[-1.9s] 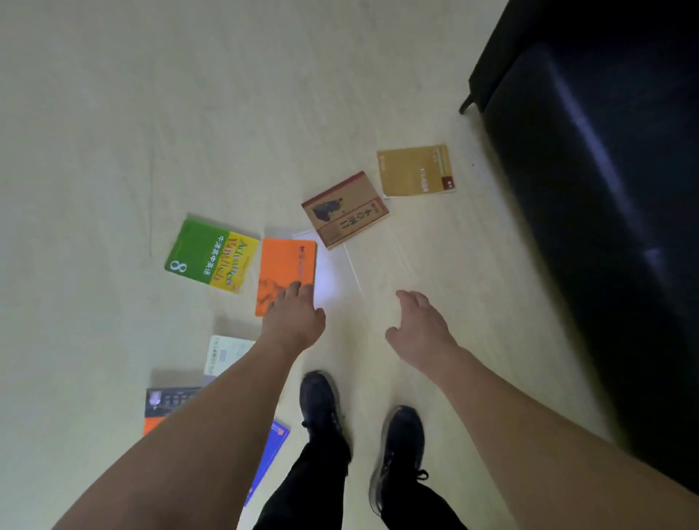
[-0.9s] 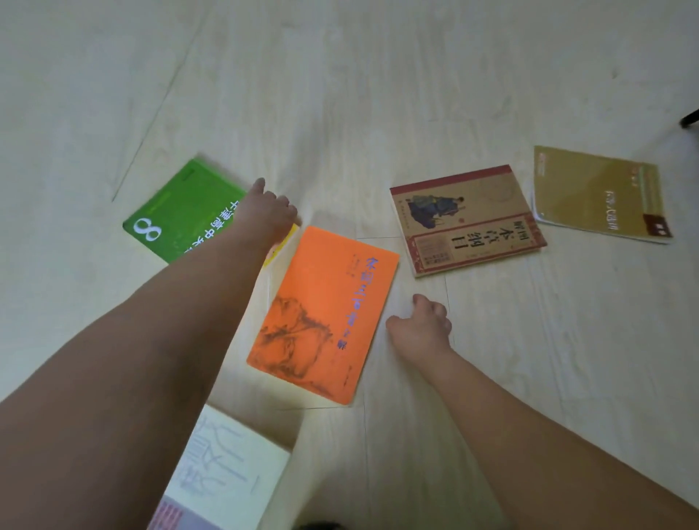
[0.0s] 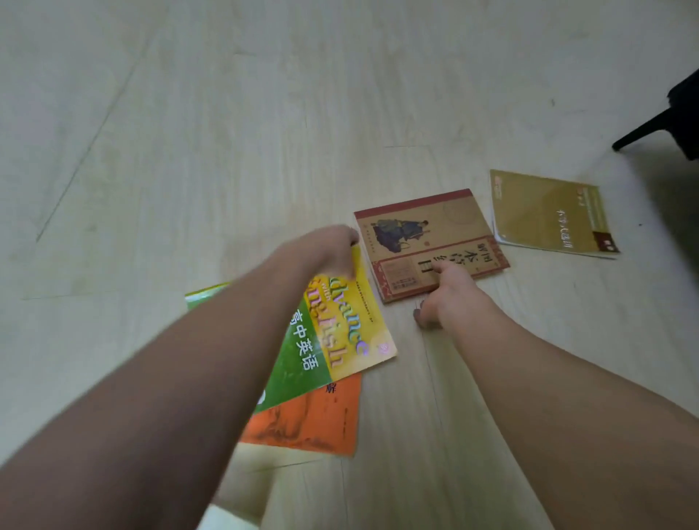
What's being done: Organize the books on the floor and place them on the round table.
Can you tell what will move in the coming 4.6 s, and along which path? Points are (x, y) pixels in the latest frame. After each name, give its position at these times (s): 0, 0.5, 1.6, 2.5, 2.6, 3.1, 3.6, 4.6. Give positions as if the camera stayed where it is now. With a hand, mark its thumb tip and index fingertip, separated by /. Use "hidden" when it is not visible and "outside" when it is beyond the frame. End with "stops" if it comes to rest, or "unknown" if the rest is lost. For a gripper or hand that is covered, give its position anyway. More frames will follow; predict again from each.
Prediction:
green and yellow English textbook: (300, 344) (301, 345) outside hidden hidden hidden hidden hidden
brown book with red spine and robed figure: (430, 244) (431, 222) hidden hidden hidden hidden hidden hidden
left hand: (352, 279)/(353, 262) (348, 276)/(344, 244) unknown
right hand: (429, 263)/(420, 266) (425, 235)/(426, 229) unknown

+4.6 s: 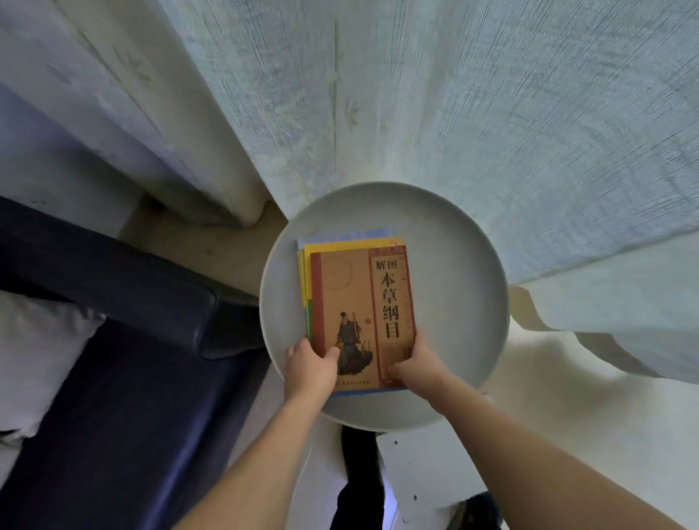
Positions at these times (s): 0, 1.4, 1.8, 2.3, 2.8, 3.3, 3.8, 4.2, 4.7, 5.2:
green and yellow English textbook: (305, 301) (323, 213) (323, 213) hidden hidden hidden hidden hidden hidden hidden
brown book with red spine and robed figure: (363, 317) (353, 297) stops
left hand: (335, 344)/(315, 340) (325, 501)/(281, 475) outside outside outside outside outside outside outside outside
right hand: (387, 368)/(396, 331) (401, 471)/(394, 401) outside outside outside outside outside outside outside outside

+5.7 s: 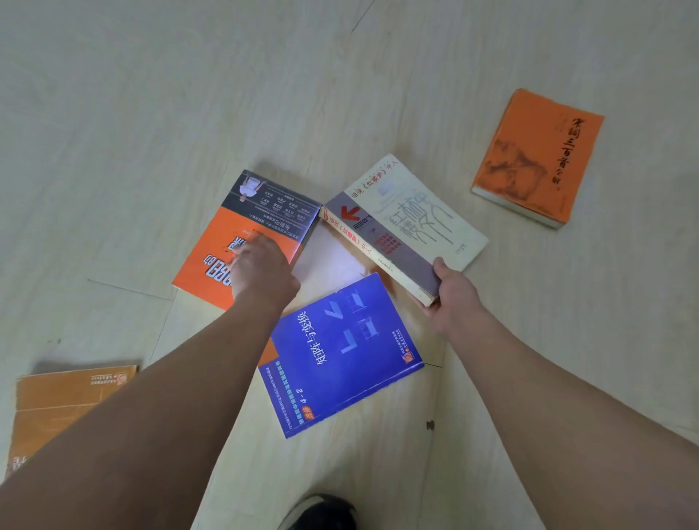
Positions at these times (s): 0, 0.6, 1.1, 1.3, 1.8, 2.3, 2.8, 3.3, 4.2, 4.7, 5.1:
pale green book with gray band: (405, 226) (405, 241) (418, 296) (487, 329) (404, 362) (518, 372) outside hidden hidden hidden hidden
orange and black physics book: (248, 240) (245, 242) (301, 235) (406, 302) (448, 323) (622, 377) outside hidden hidden hidden hidden
left hand: (282, 274)/(248, 240) (281, 260)/(246, 231) (301, 239)/(303, 221) (392, 353)/(415, 327) (393, 274)/(377, 253) (556, 320)/(501, 317) outside unknown
right hand: (430, 256)/(426, 267) (427, 271)/(427, 274) (466, 329)/(465, 321) (510, 318)/(453, 319) (471, 334)/(461, 331) (643, 407)/(617, 390) outside unknown

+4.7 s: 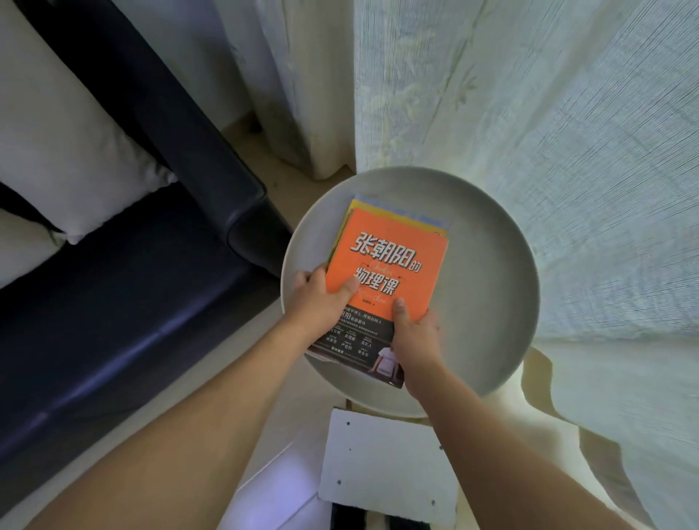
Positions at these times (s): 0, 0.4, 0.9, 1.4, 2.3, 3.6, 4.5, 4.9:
orange and black physics book: (380, 292) (381, 292) (378, 298) (362, 380) stops
left hand: (358, 275)/(335, 268) (361, 326)/(325, 258) (325, 295)/(305, 273) (224, 437)/(200, 398) outside outside outside outside
right hand: (395, 287)/(404, 303) (397, 292)/(403, 300) (395, 292)/(427, 290) (312, 400)/(348, 342) outside outside outside outside

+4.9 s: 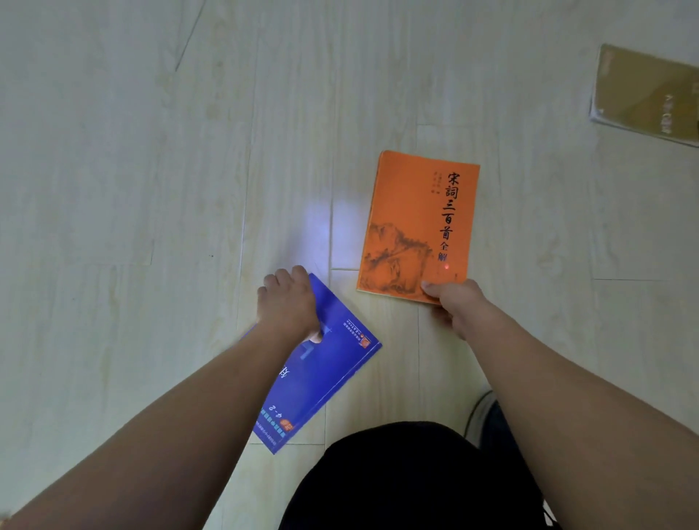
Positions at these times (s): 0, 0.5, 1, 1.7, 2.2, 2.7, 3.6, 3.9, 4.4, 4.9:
orange poetry book with ink drawing: (419, 227) (434, 247) (458, 241) (556, 156) (609, 176) hidden hidden hidden hidden hidden
blue math textbook: (304, 361) (347, 282) (388, 267) (469, 230) (529, 270) hidden hidden hidden hidden hidden
left hand: (316, 336)/(294, 287) (403, 273)/(418, 269) (383, 255)/(338, 246) (436, 228)/(443, 212) (501, 239)/(496, 229) unknown
right hand: (417, 282)/(436, 282) (462, 306)/(463, 297) (454, 258)/(470, 259) (500, 252)/(518, 238) (599, 217)/(590, 228) unknown

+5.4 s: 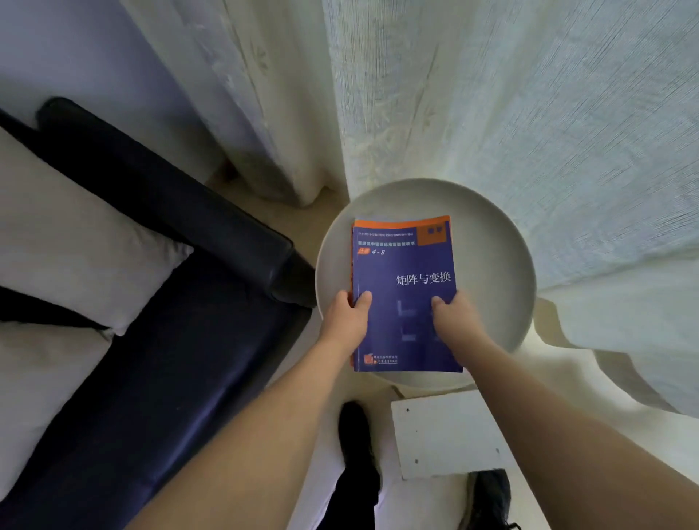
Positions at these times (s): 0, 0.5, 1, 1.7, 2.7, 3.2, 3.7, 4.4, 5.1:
orange poetry book with ink drawing: (401, 223) (401, 231) (400, 229) (405, 246) hidden hidden hidden hidden hidden
left hand: (366, 290)/(359, 298) (373, 302)/(366, 298) (370, 301)/(366, 301) (346, 344)/(317, 322) outside outside outside outside outside
right hand: (434, 298)/(434, 297) (438, 296)/(446, 296) (437, 297)/(442, 306) (419, 320)/(442, 289) outside outside outside outside outside

